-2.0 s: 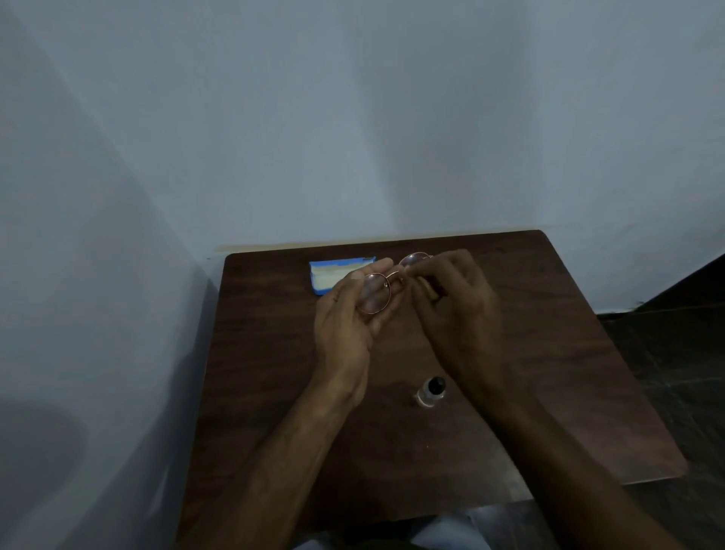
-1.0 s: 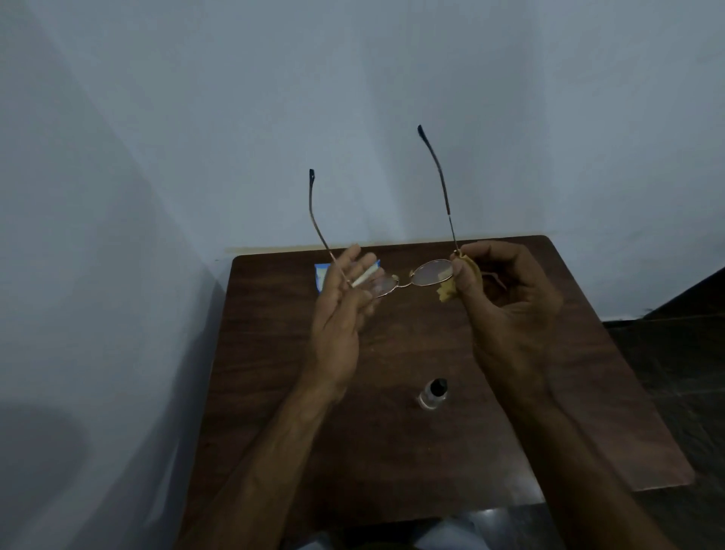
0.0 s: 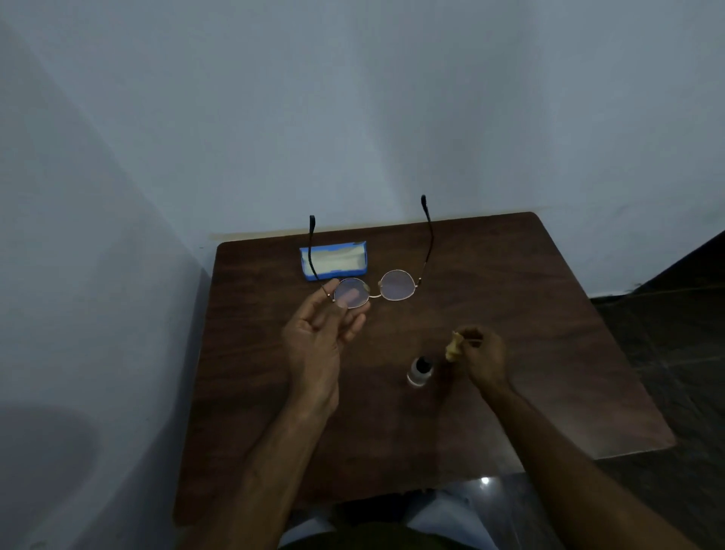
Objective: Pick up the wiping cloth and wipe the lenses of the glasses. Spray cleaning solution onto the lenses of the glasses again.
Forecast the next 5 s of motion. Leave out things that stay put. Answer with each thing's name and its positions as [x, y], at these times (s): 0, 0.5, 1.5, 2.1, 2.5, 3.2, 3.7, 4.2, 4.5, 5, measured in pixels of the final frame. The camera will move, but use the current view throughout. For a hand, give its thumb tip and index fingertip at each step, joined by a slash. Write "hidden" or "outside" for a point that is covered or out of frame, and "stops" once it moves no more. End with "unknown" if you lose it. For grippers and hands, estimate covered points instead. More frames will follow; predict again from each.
wire-rimmed glasses: [375, 295] [377, 320] [355, 297] [348, 289] [354, 289] [353, 286] [355, 285] [360, 290] [361, 293] [355, 298]
clear spray bottle with black nozzle: [420, 371] [420, 371] [426, 362] [400, 327] [398, 305] [402, 310] [368, 313] [393, 316] [410, 312] [423, 368]
left hand: [349, 298]/[338, 280] [355, 321]/[342, 306] [334, 298]/[321, 284] [327, 291]/[316, 275] [331, 290]/[321, 276] [330, 290]/[319, 276] [334, 292]/[324, 276] [335, 297]/[324, 281] [336, 298]/[324, 282] [334, 301]/[321, 287]
right hand: [461, 341]/[457, 340] [450, 351]/[451, 354] [424, 339]/[406, 327] [399, 308]/[400, 270] [388, 311]/[383, 266] [393, 318]/[393, 274] [352, 321]/[355, 274] [383, 321]/[384, 275] [399, 321]/[406, 277] [413, 368]/[417, 355]

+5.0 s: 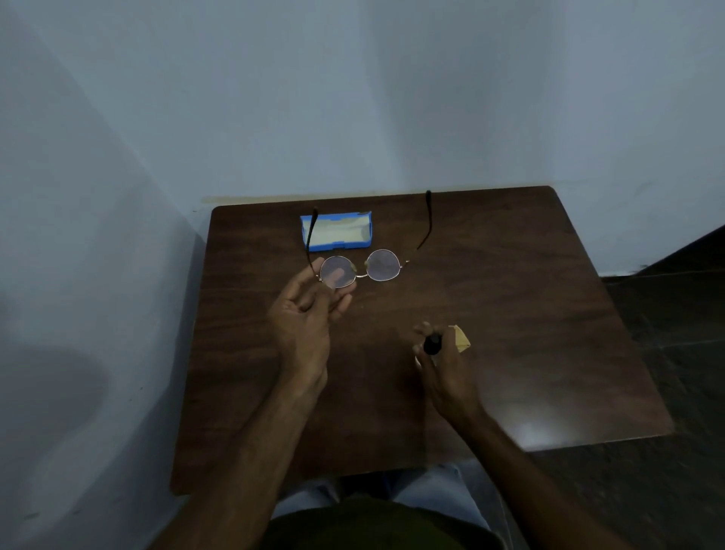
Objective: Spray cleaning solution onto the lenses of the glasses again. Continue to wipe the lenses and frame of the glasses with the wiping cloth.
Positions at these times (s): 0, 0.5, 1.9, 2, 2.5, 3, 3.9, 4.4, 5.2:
wire-rimmed glasses: [361, 274] [365, 278] [348, 275] [346, 274] [350, 268] [347, 267] [347, 270] [352, 269] [356, 276]
yellow wiping cloth: [460, 338] [455, 339] [355, 279] [353, 274] [348, 280] [352, 276] [355, 272] [354, 275] [371, 278]
clear spray bottle with black nozzle: [429, 349] [423, 364] stops
left hand: [338, 277]/[325, 261] [344, 282]/[329, 266] [343, 283]/[335, 266] [341, 281]/[334, 264] [338, 284]/[333, 266] [337, 283]/[331, 266] [346, 276]/[338, 266] [347, 285]/[345, 270] [349, 286]/[346, 271]
right hand: [417, 348]/[423, 335] [451, 373]/[454, 337] [354, 287]/[351, 281] [351, 279]/[350, 273] [346, 286]/[350, 259] [350, 282]/[353, 252] [356, 275]/[359, 250] [357, 286]/[357, 272] [370, 286]/[372, 266]

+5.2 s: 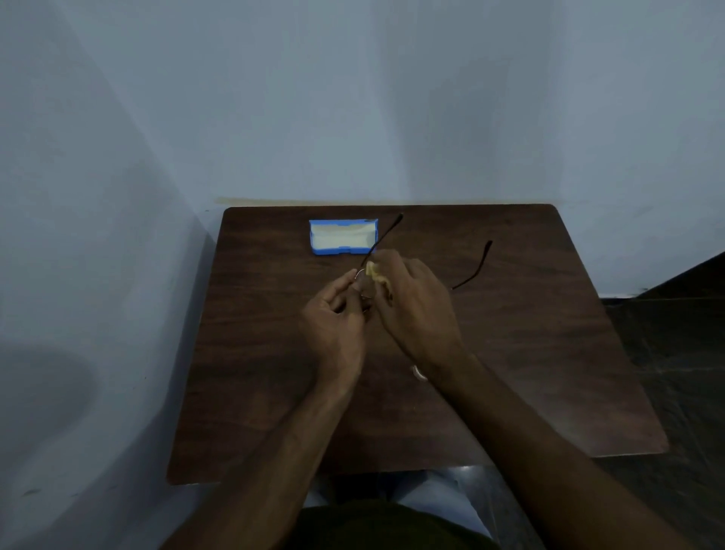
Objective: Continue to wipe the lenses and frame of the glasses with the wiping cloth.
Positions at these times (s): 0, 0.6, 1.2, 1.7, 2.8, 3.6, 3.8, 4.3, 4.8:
wire-rimmed glasses: [362, 276] [359, 274] [352, 277] [349, 283] [362, 282] [379, 279] [380, 278] [382, 285] [371, 284]
yellow wiping cloth: [377, 277] [367, 292] [362, 285] [362, 291] [414, 287] [423, 282] [422, 278] [400, 276] [401, 286]
left hand: [355, 285]/[353, 271] [352, 281]/[347, 269] [347, 284]/[343, 272] [346, 286]/[340, 274] [331, 277]/[323, 269] [384, 285]/[388, 278] [386, 282]/[392, 280] [387, 294]/[394, 290] [374, 292]/[381, 295]
right hand: [375, 285]/[378, 267] [361, 296]/[362, 282] [360, 292]/[359, 281] [355, 295]/[356, 280] [413, 284]/[425, 272] [431, 266]/[431, 269] [435, 267]/[447, 261] [403, 293]/[402, 280] [397, 297]/[403, 272]

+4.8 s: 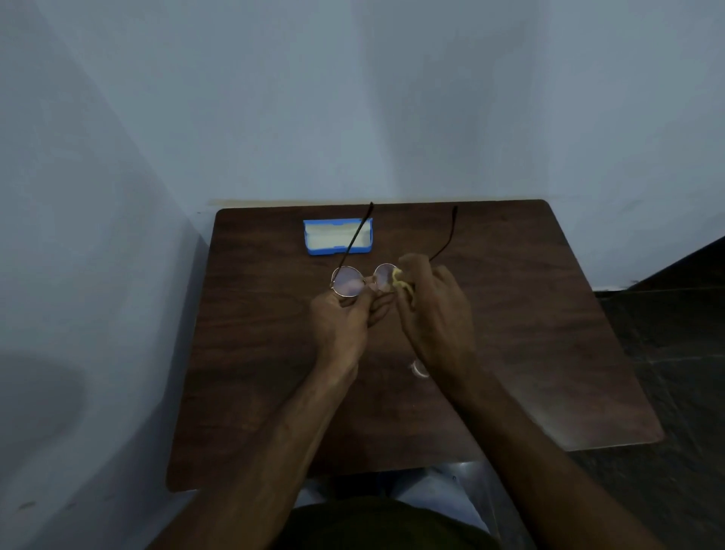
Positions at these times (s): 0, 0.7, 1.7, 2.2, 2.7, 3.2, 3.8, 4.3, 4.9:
wire-rimmed glasses: [369, 279] [356, 268] [353, 269] [353, 268] [354, 265] [355, 271] [363, 275] [359, 270] [378, 260]
yellow wiping cloth: [400, 280] [385, 260] [381, 262] [380, 275] [386, 267] [391, 271] [381, 273] [386, 275] [405, 261]
left hand: [373, 286]/[380, 290] [363, 270]/[363, 277] [355, 277]/[361, 275] [352, 274]/[360, 276] [356, 270]/[364, 274] [355, 276]/[362, 281] [364, 280]/[366, 285] [356, 273]/[363, 277] [329, 260]/[333, 248]
right hand: [397, 291]/[401, 266] [383, 271]/[390, 240] [378, 272]/[384, 232] [373, 281]/[380, 242] [378, 268]/[386, 230] [390, 279]/[394, 235] [379, 278]/[384, 249] [389, 285]/[382, 247] [397, 268]/[397, 217]

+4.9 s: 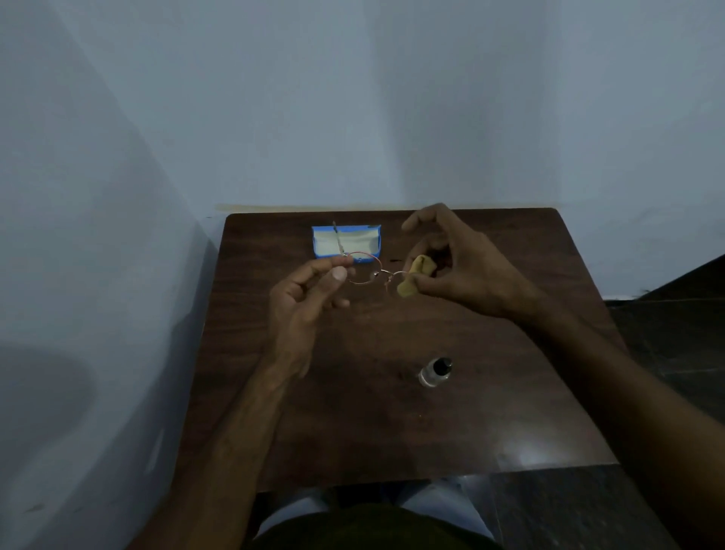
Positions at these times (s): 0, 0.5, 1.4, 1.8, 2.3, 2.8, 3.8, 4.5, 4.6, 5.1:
wire-rimmed glasses: [387, 273] [382, 280] [382, 280] [385, 286] [384, 267] [374, 265] [368, 278] [359, 278] [357, 279] [366, 275]
yellow wiping cloth: [416, 276] [412, 278] [408, 281] [414, 286] [391, 285] [402, 283] [391, 280] [381, 279] [378, 280] [390, 279]
left hand: [339, 273]/[343, 261] [344, 262]/[356, 268] [361, 271]/[369, 270] [356, 275]/[364, 273] [353, 261]/[361, 261] [343, 270]/[351, 270] [351, 276]/[363, 273] [348, 274]/[365, 272] [344, 276]/[362, 271] [337, 269]/[352, 264]
right hand: [407, 283]/[408, 231] [409, 281]/[404, 255] [398, 286]/[390, 275] [414, 285]/[417, 284] [397, 295]/[395, 279] [400, 285]/[410, 283] [376, 278]/[377, 272] [370, 278]/[367, 267] [367, 280]/[367, 269] [377, 276]/[376, 269]

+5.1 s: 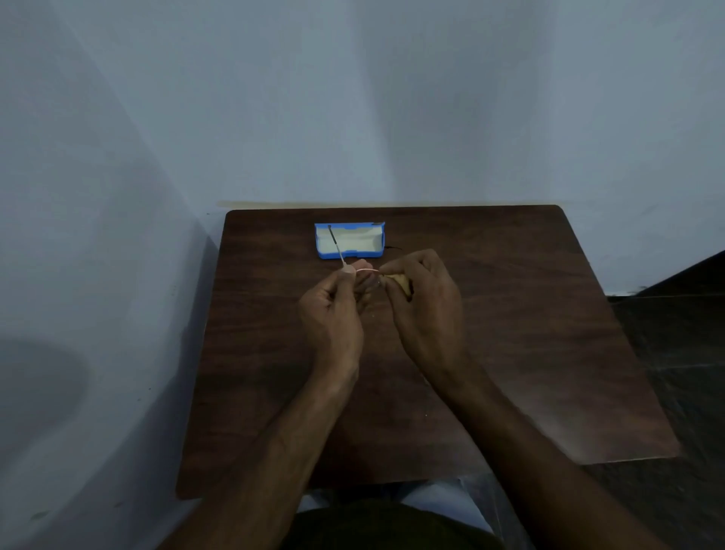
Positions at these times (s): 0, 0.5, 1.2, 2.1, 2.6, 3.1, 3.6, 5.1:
wire-rimmed glasses: [375, 278] [369, 279] [372, 286] [367, 300] [374, 293] [371, 284] [353, 287] [390, 308]
yellow wiping cloth: [400, 282] [386, 275] [381, 268] [386, 274] [395, 278] [382, 304] [367, 305] [489, 351]
left hand: [346, 272]/[361, 266] [359, 273]/[381, 278] [361, 272]/[360, 271] [360, 265]/[355, 269] [368, 264]/[366, 267] [353, 246]/[347, 251] [339, 239]/[336, 246] [367, 287]/[372, 283]
right hand: [387, 279]/[386, 272] [374, 278]/[372, 263] [370, 275]/[370, 266] [374, 272]/[378, 269] [378, 273]/[385, 275] [369, 303]/[371, 295] [367, 319]/[361, 301] [492, 343]/[495, 352]

